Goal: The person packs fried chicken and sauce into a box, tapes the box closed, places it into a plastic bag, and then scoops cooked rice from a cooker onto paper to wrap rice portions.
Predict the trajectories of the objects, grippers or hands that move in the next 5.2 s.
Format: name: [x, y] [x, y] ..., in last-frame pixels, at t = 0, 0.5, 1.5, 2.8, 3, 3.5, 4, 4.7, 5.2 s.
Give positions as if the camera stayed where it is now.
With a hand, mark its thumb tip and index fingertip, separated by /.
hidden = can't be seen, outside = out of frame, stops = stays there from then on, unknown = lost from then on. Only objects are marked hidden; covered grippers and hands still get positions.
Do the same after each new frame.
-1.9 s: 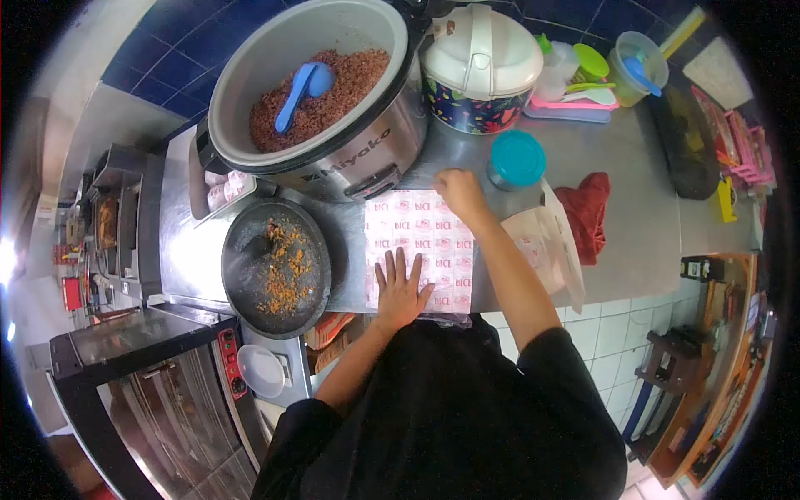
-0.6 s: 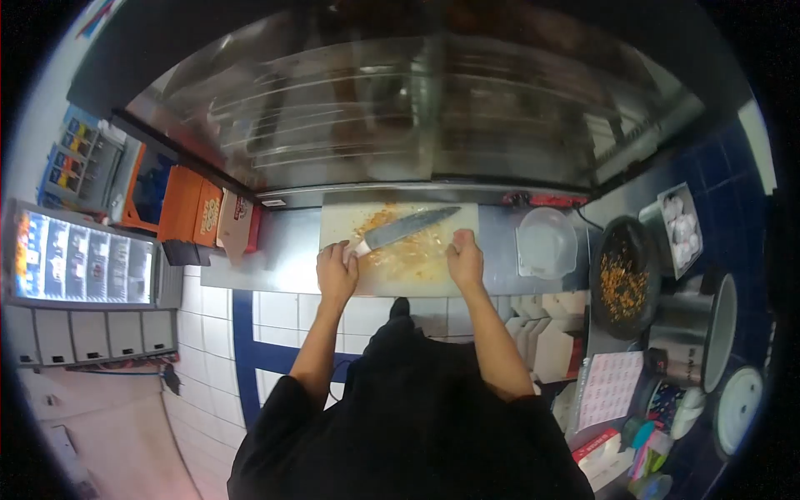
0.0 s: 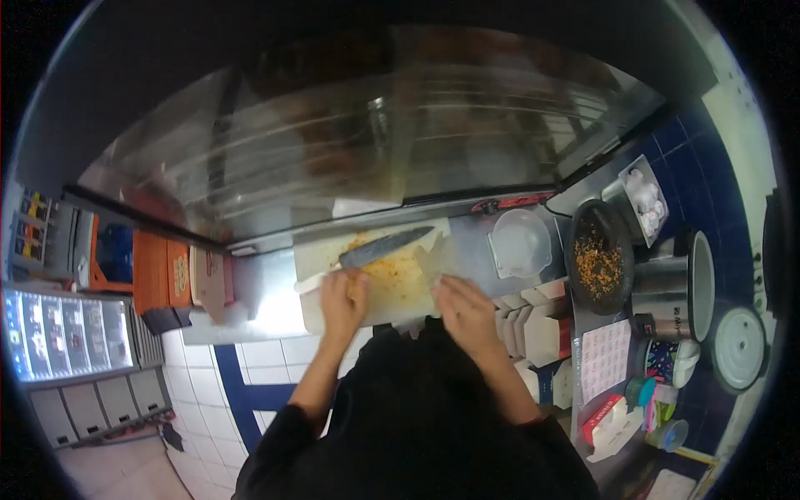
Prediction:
metal tray of fried chicken: hidden hidden [549, 128] [548, 154] [544, 158] [547, 165] [569, 181] [563, 190] [552, 200]
fried chicken piece: hidden hidden hidden hidden hidden [613, 166] [635, 408] hidden hidden
sliding glass warmer door: [512, 131] [512, 131] [461, 133] [306, 139] stops
left hand: [363, 282]/[357, 267] [493, 293]/[489, 283] [533, 314]/[529, 307] [495, 183]/[494, 196] [501, 201]/[501, 206] [503, 215]/[504, 210] [509, 213]/[504, 208] [494, 246]/[498, 255] [493, 256]/[495, 273]
right hand: [439, 295]/[440, 282] [497, 252]/[465, 244] [565, 172]/[575, 144] [547, 165]/[554, 165] [546, 159]/[539, 137] [636, 180]/[620, 151] [635, 399]/[636, 406] [652, 255]/[656, 243] [584, 216]/[601, 188]

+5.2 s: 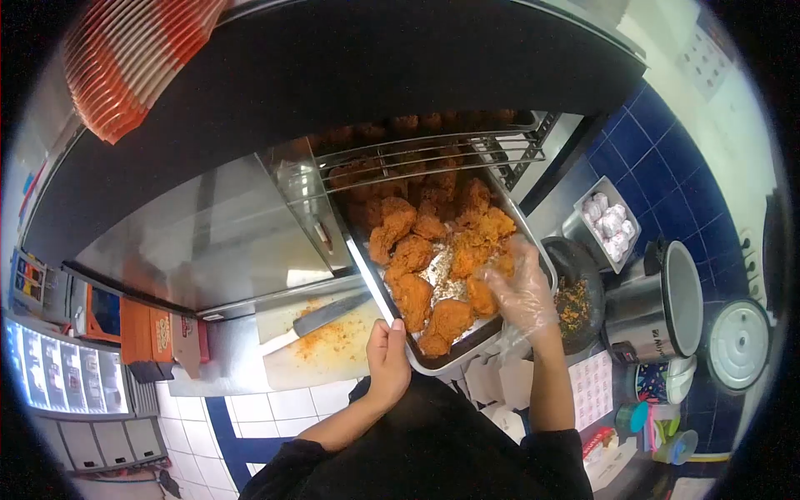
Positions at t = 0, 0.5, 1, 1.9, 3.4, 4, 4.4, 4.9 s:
metal tray of fried chicken: [444, 262] [437, 275] [436, 280] [433, 284] [430, 282] [438, 253] [433, 230] [376, 195]
fried chicken piece: hidden hidden hidden hidden [382, 212] [592, 413] [587, 465] [585, 466]
left hand: [397, 321]/[401, 336] [389, 343]/[390, 357] [389, 342]/[389, 358] [387, 345]/[387, 361] [379, 338]/[377, 353] [403, 324]/[406, 314] [432, 316]/[436, 329] [377, 278]/[366, 270]
right hand: [492, 269]/[516, 235] [470, 214]/[473, 193] [404, 211]/[402, 186] [394, 198]/[396, 170] [380, 234]/[395, 191] [606, 411]/[605, 402] [594, 467]/[593, 471] [584, 456]/[574, 462]

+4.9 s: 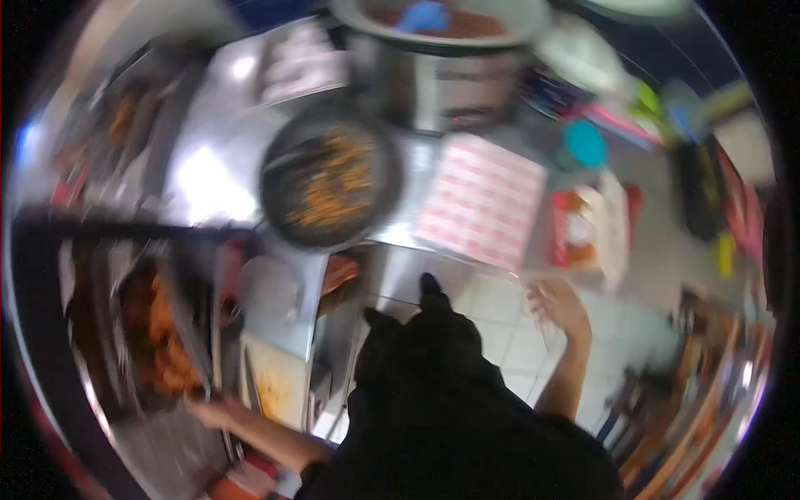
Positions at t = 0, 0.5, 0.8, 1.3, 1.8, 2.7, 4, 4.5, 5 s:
red and white takeaway box: [585, 229] [585, 229] [585, 229] [585, 229] [585, 229] [585, 229] [584, 244] [655, 273] [694, 259]
metal tray of fried chicken: [162, 331] [150, 314] [143, 313] [143, 313] [143, 313] [143, 313] hidden hidden hidden
fried chicken piece: [570, 201] [570, 201] [570, 201] [570, 201] [570, 201] [570, 201] [581, 232] [656, 286] [700, 271]
fried chicken piece: [579, 254] [579, 254] [579, 254] [579, 254] [579, 254] [579, 254] [602, 261] [674, 280] [709, 271]
white-handled kitchen knife: [251, 385] [251, 385] [251, 385] [251, 385] [265, 397] [224, 403] hidden hidden hidden
left hand: [186, 395]/[188, 389] [144, 311]/[152, 299] [156, 319]/[174, 301] [246, 411]/[253, 410] [267, 435]/[255, 432] [163, 374]/[154, 367] [559, 219]/[556, 218] [656, 280]/[651, 280] [702, 266]/[697, 262]
right hand: [535, 284]/[534, 295] [394, 332]/[388, 296] [269, 375]/[272, 346] [246, 384]/[260, 389] [253, 373]/[261, 380] [471, 356]/[469, 358] [610, 281]/[606, 281] [674, 333]/[671, 327] [671, 382]/[664, 380]

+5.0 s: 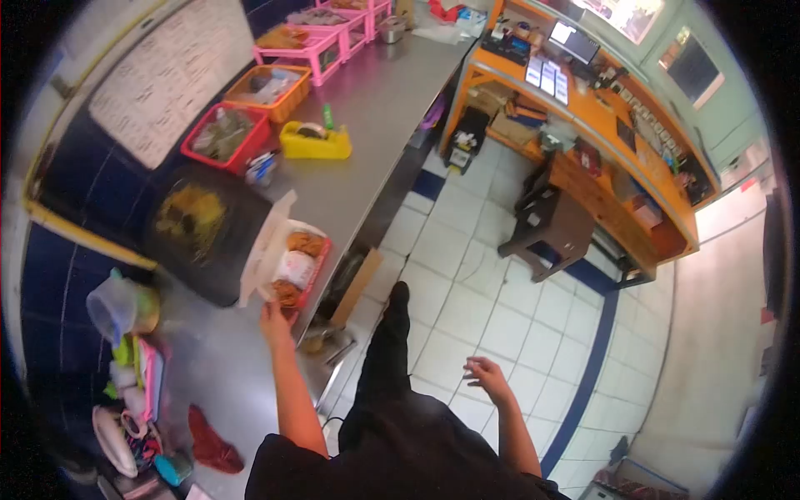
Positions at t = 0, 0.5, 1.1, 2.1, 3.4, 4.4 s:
red and white takeaway box: [291, 265] [308, 184] stops
fried chicken piece: [286, 292] [328, 165] hidden hidden hidden hidden
fried chicken piece: [304, 244] [344, 140] hidden hidden hidden hidden
left hand: [274, 298]/[277, 293] [431, 153]/[435, 161] [442, 72]/[432, 81] [434, 63]/[413, 56] [435, 62]/[412, 58] [431, 58]/[410, 61]
right hand: [471, 363]/[468, 361] [518, 210]/[519, 214] [512, 104]/[513, 109] unknown

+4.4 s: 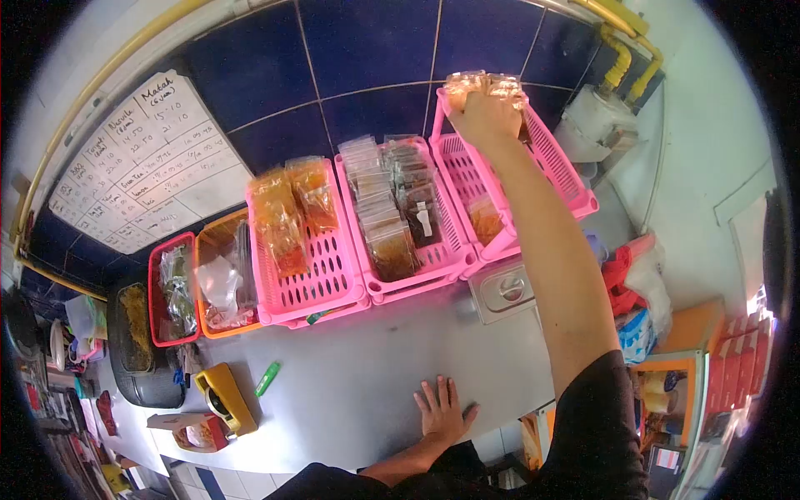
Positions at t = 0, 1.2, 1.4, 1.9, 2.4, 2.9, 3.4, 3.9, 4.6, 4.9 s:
large dark sauce packet: [485, 90] [518, 421] [538, 436] [533, 416] [486, 385] [414, 375] [427, 372] [427, 372] [424, 445] [359, 478]
small red chili sauce packet: hidden hidden hidden hidden hidden hidden hidden hidden [473, 420] [352, 472]
left hand: [475, 408]/[450, 382] [513, 406]/[510, 408] [555, 424]/[543, 419] [544, 407]/[538, 405] [475, 383]/[472, 385] [407, 382]/[392, 376] [412, 371]/[405, 374] [409, 377]/[405, 377] [399, 451]/[404, 444] [337, 480]/[342, 476]
right hand: [449, 111]/[471, 113] [529, 443]/[520, 437] [549, 432]/[525, 432] [544, 401]/[521, 406] [518, 357]/[504, 348] [501, 276]/[497, 261] [475, 260]/[482, 245] [493, 280]/[491, 274] [485, 398]/[469, 391] [364, 462]/[343, 462]

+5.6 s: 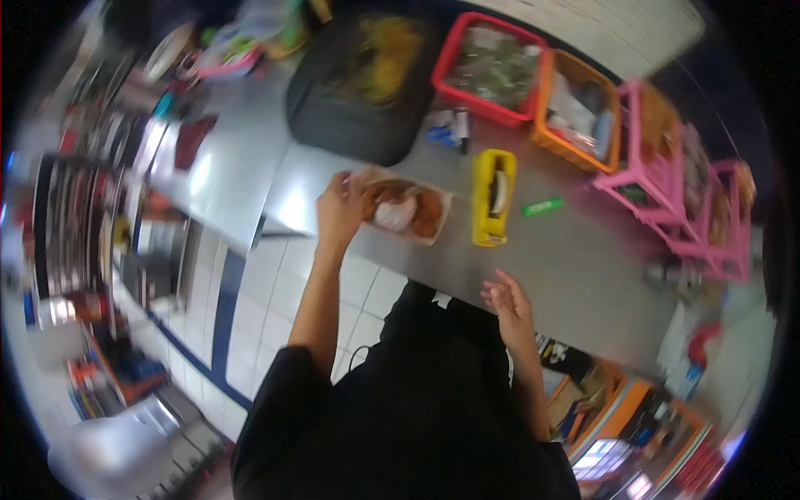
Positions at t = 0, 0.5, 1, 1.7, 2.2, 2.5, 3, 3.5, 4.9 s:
red and white takeaway box: [404, 207] [404, 207] [404, 207] [391, 200] [394, 194] [402, 203] [407, 208] [385, 209] [460, 297]
left hand: [355, 178]/[352, 177] [528, 288]/[523, 265] [637, 396]/[658, 353] [349, 154]/[336, 112] [371, 202]/[364, 170] [360, 194]/[365, 179] [348, 199]/[357, 184] [360, 206]/[355, 215] [428, 293]/[468, 277]
right hand: [486, 290]/[487, 272] [553, 333]/[567, 315] [623, 346]/[609, 314] [483, 224]/[507, 186] [425, 233]/[433, 218] [425, 227]/[435, 205] [434, 235]/[435, 211] [431, 236]/[430, 247] [461, 323]/[469, 288]

